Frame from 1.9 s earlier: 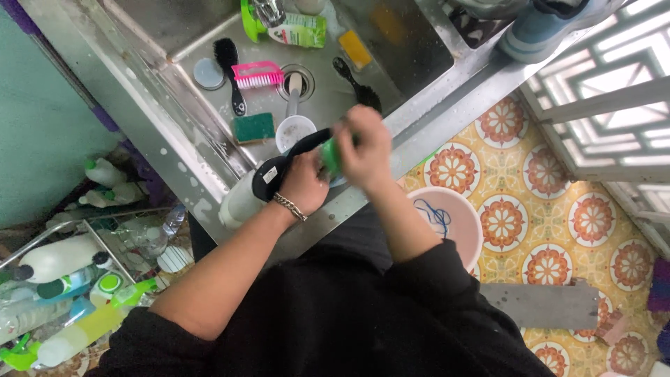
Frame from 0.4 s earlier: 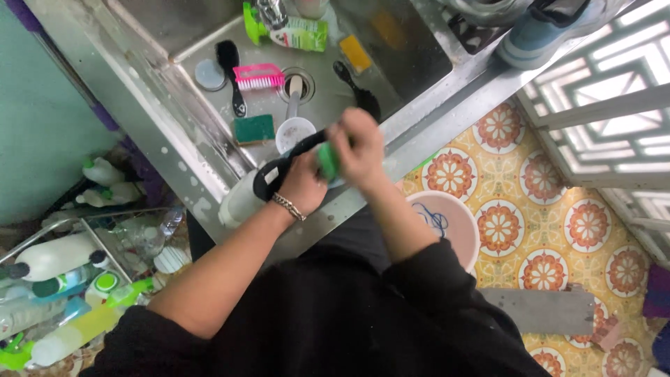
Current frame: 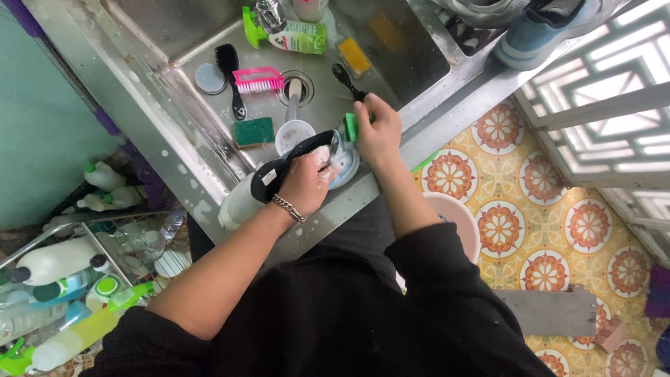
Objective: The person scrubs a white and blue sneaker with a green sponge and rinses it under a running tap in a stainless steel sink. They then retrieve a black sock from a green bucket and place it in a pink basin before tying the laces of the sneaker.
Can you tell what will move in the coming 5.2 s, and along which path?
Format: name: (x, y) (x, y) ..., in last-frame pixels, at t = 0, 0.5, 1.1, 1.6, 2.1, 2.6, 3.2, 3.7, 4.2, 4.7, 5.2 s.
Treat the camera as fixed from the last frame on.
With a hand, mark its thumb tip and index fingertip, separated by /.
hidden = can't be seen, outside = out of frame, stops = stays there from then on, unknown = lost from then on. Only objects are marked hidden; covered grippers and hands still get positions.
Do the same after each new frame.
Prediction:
white and blue sneaker: (283, 176) (286, 152) (204, 128) (200, 133) (241, 140) (282, 155) (271, 154) stops
green scrubbing sponge brush: (350, 128) (378, 105) (299, 150) (317, 132) (344, 107) (351, 141) (305, 181) (316, 170) (335, 161) (334, 164) (319, 186)
left hand: (334, 166)/(331, 167) (314, 163)/(309, 159) (237, 192)/(252, 171) (257, 185)/(250, 181) (293, 175)/(289, 171) (330, 189)/(308, 159) (318, 184)/(315, 175) (324, 186)/(318, 181) (322, 185)/(320, 173) (322, 188)/(317, 168) (321, 192)/(317, 170)
right hand: (351, 107)/(359, 124) (391, 78)/(386, 100) (308, 153)/(309, 146) (301, 157)/(304, 155) (342, 124)/(351, 105) (360, 136)/(348, 125) (310, 149)/(320, 164) (328, 136)/(338, 157) (341, 135)/(347, 158) (342, 144)/(348, 165) (327, 154)/(336, 177)

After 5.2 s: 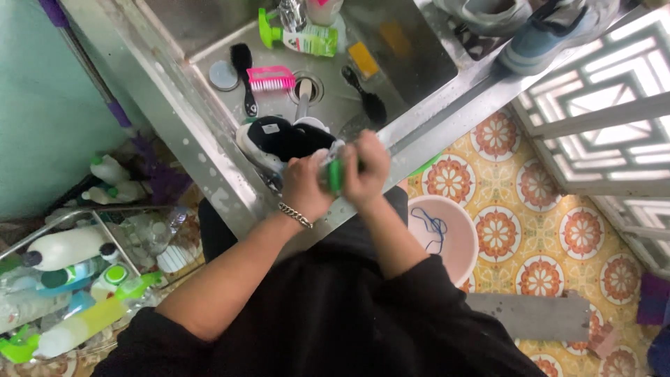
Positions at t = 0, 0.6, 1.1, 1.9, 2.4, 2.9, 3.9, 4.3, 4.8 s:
green scrubbing sponge brush: (335, 175) (338, 169) (323, 180) (336, 162) (346, 148) (333, 169) (344, 148) (317, 181) (334, 165)
left hand: (332, 185)/(329, 163) (333, 184)/(329, 165) (328, 186)/(328, 168) (329, 186)/(324, 171) (328, 185)/(323, 172) (330, 184)/(325, 175) (327, 182)/(321, 168) (326, 177)/(321, 172) (323, 179)/(317, 174)
right hand: (344, 144)/(351, 167) (347, 140)/(355, 164) (341, 140)/(351, 165) (346, 133)/(353, 156) (352, 128)/(359, 150) (337, 142)/(348, 164) (350, 126)/(355, 151) (330, 142)/(344, 166) (344, 133)/(350, 158)

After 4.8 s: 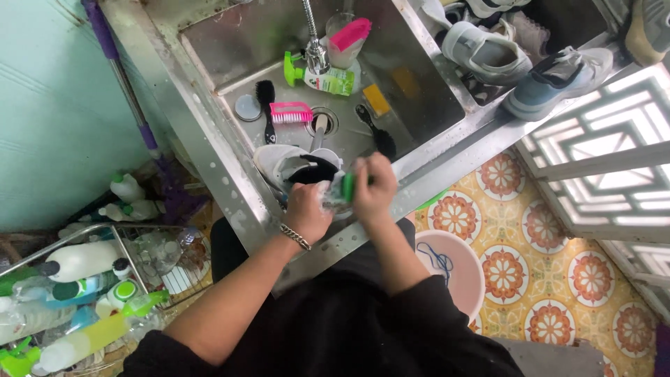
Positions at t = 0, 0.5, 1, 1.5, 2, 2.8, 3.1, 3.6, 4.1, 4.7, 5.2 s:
green scrubbing sponge brush: (348, 187) (357, 177) (351, 186) (332, 202) (340, 186) (357, 176) (354, 179) (351, 177) (347, 175) (335, 184) (348, 178)
right hand: (359, 158)/(363, 181) (364, 158)/(368, 180) (357, 164)/(363, 185) (342, 169)/(351, 191) (349, 159)/(357, 180) (363, 159)/(367, 177) (362, 159)/(366, 180) (357, 160)/(363, 180) (353, 157)/(358, 176) (341, 161)/(347, 180) (353, 161)/(358, 179)

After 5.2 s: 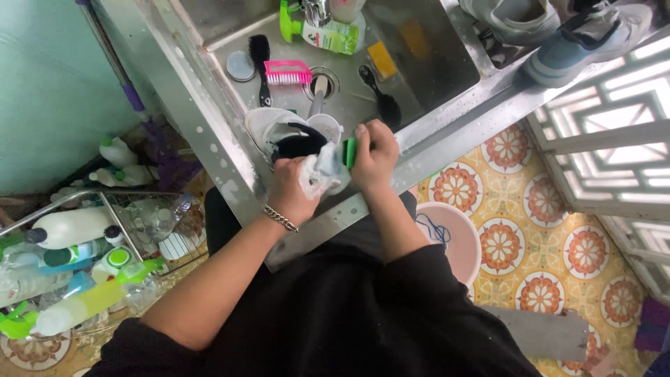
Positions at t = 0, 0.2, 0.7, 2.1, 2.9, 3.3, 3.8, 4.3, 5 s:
white and blue sneaker: (293, 143) (291, 141) (306, 135) (313, 175) (336, 155) (332, 159) (319, 164) (310, 176) (311, 170)
green scrubbing sponge brush: (350, 152) (335, 171) (387, 128) (390, 142) (395, 129) (386, 117) (392, 127) (345, 166) (390, 131)
left hand: (326, 176)/(318, 172) (328, 173)/(317, 172) (327, 199)/(321, 201) (324, 161)/(324, 166) (345, 174)/(348, 151) (339, 185)/(342, 161) (344, 199)/(346, 208) (348, 216)/(337, 211) (351, 210)/(333, 209)
right hand: (356, 133)/(360, 153) (340, 146)/(350, 165) (403, 106)/(387, 124) (350, 153)/(366, 132) (383, 139)/(396, 115) (375, 130)/(375, 110) (378, 141)/(379, 124) (349, 167)/(346, 152) (374, 147)/(376, 135)

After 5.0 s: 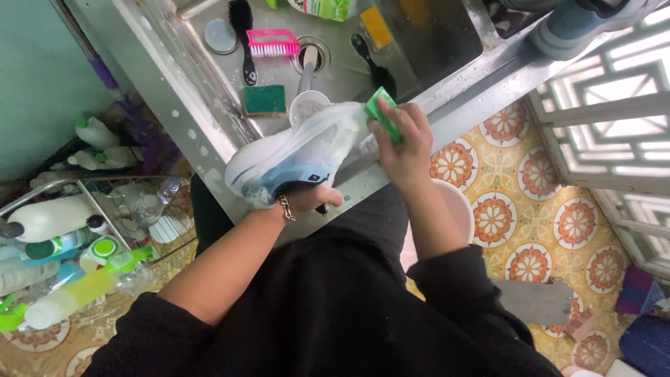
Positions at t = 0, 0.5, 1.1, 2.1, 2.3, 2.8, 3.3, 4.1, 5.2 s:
white and blue sneaker: (299, 155) (297, 154) (298, 157) (311, 164) (301, 176) (303, 159) (296, 168) (311, 163) (311, 161)
green scrubbing sponge brush: (383, 114) (379, 129) (370, 108) (330, 120) (302, 146) (335, 106) (293, 147) (309, 126) (335, 126)
left hand: (342, 198)/(324, 196) (337, 205)/(320, 204) (342, 215)/(331, 209) (360, 211)/(349, 210) (354, 201)/(334, 193) (349, 199)/(337, 184) (354, 204)/(348, 181) (360, 215)/(354, 211) (366, 205)/(355, 204)
right hand: (366, 132)/(368, 119) (362, 142)/(367, 125) (353, 123)/(353, 106) (316, 148)/(308, 133) (300, 157)/(293, 147) (321, 137)/(318, 125) (296, 159)/(281, 147) (301, 142)/(291, 127) (334, 139)/(327, 119)

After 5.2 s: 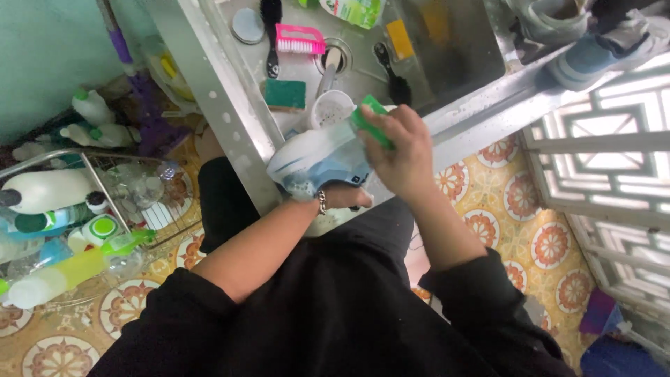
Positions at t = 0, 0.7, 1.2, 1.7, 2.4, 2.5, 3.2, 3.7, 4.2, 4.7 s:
white and blue sneaker: (327, 157) (354, 133) (341, 136) (326, 141) (355, 78) (365, 63) (387, 42) (362, 47) (347, 50) (356, 29)
green scrubbing sponge brush: (372, 120) (457, 123) (400, 127) (351, 136) hidden hidden hidden hidden hidden hidden
left hand: (378, 204)/(366, 203) (347, 93)/(332, 75) (341, 41)/(330, 46) (353, 86)/(351, 95) (353, 42)/(351, 55) (358, 30)/(350, 51) outside (314, 31)/(310, 34) (347, 38)/(339, 23) outside
right hand: (367, 133)/(365, 112) (456, 127)/(480, 100) (414, 109)/(409, 123) (365, 109)/(371, 125) (382, 48)/(353, 65) (377, 25)/(359, 44) (377, 25)/(411, 0) (340, 53)/(363, 5) (338, 63)/(365, 3) (355, 11)/(368, 11)

